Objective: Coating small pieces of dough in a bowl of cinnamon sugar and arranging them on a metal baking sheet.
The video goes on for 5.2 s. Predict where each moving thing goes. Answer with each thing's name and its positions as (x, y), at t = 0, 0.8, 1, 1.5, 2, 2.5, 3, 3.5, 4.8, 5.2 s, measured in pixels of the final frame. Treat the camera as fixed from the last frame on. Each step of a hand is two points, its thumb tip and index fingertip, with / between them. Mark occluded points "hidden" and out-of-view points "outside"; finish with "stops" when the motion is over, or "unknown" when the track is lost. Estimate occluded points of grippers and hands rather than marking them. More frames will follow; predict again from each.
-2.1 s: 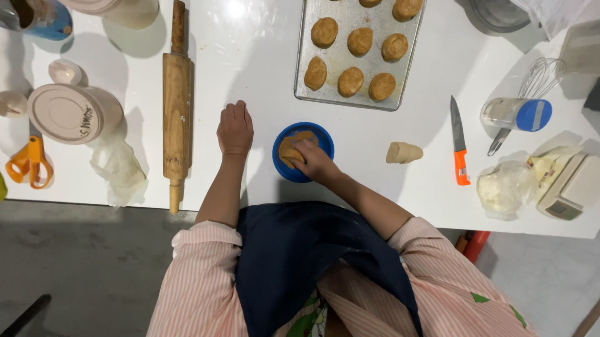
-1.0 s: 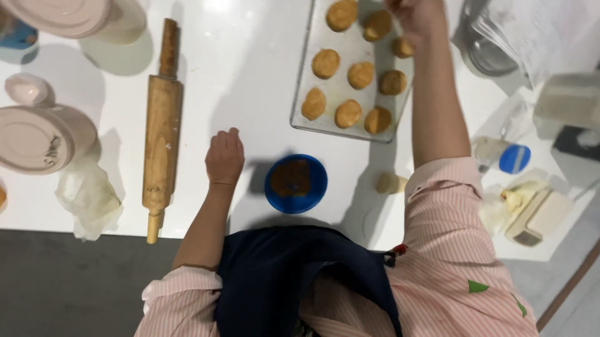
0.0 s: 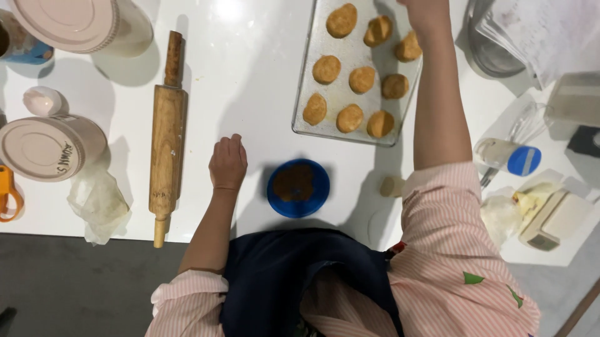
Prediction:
oval dough slice: (387, 186) (393, 176) (392, 177) (389, 180) (393, 181) (328, 192) (305, 186) (303, 187) (288, 191) (283, 188)
left hand: (239, 144)/(239, 137) (241, 142)/(240, 137) (241, 142)/(240, 137) (239, 141)/(237, 138) (237, 141)/(236, 138) (237, 139)/(236, 135) (238, 138)/(236, 135) (238, 137)/(236, 133) (275, 172)/(272, 162) (273, 171)/(272, 158)
right hand: (401, 4)/(405, 4) (390, 178)/(397, 169) (388, 184)/(388, 176) (381, 184)/(395, 169) (384, 182)/(396, 171) (326, 197)/(327, 180) (303, 197)/(299, 185) (304, 191)/(298, 177) (294, 191)/(292, 176) (289, 188)/(284, 177)

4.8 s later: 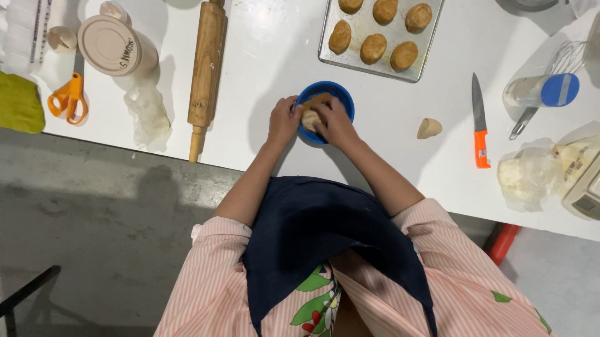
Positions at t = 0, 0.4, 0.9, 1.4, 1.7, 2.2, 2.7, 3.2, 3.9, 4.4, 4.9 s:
blue bowl of cinnamon sugar: (323, 112) (325, 113) (325, 109) (325, 106) (327, 108) (327, 108) (329, 110) (328, 99) (329, 110) stops
oval dough slice: (311, 119) (308, 112) (317, 115) (315, 116) (320, 107) (311, 108) (325, 114) (333, 106) (318, 118) (321, 114) (320, 119)
right hand: (317, 124)/(316, 107) (312, 120)/(309, 104) (324, 118)/(325, 103) (312, 126)/(320, 110) (320, 118)/(324, 100) (310, 112)/(311, 96) (321, 128)/(329, 104) (326, 112)/(335, 92) (323, 127)/(320, 104) (327, 114)/(325, 97) (318, 131)/(320, 114)

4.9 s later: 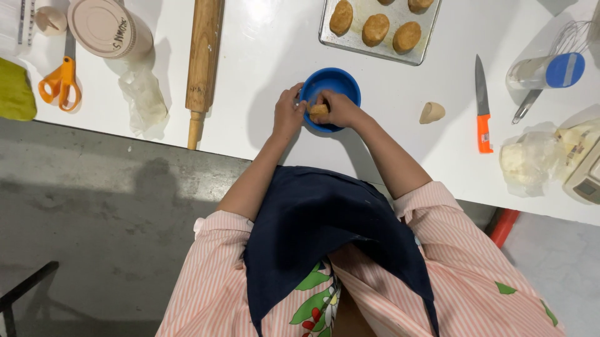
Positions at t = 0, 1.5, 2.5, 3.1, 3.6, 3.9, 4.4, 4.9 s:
oval dough slice: (319, 110) (318, 112) (322, 110) (325, 103) (329, 97) (316, 102) (318, 100) (322, 100)
right hand: (317, 123)/(319, 105) (315, 121)/(315, 102) (319, 117)/(322, 98) (329, 97)/(321, 92) (329, 93)/(330, 85) (313, 110)/(315, 88) (313, 105)/(319, 89) (328, 103)/(327, 86)

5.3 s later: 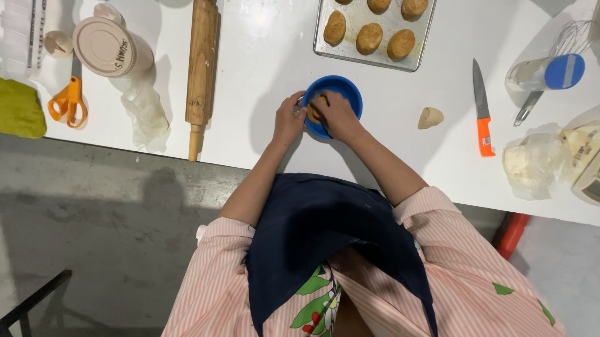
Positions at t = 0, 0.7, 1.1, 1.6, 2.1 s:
right hand: (322, 117)/(312, 101) (322, 126)/(309, 103) (325, 104)/(334, 99) (316, 119)/(322, 99) (313, 124)/(318, 108)

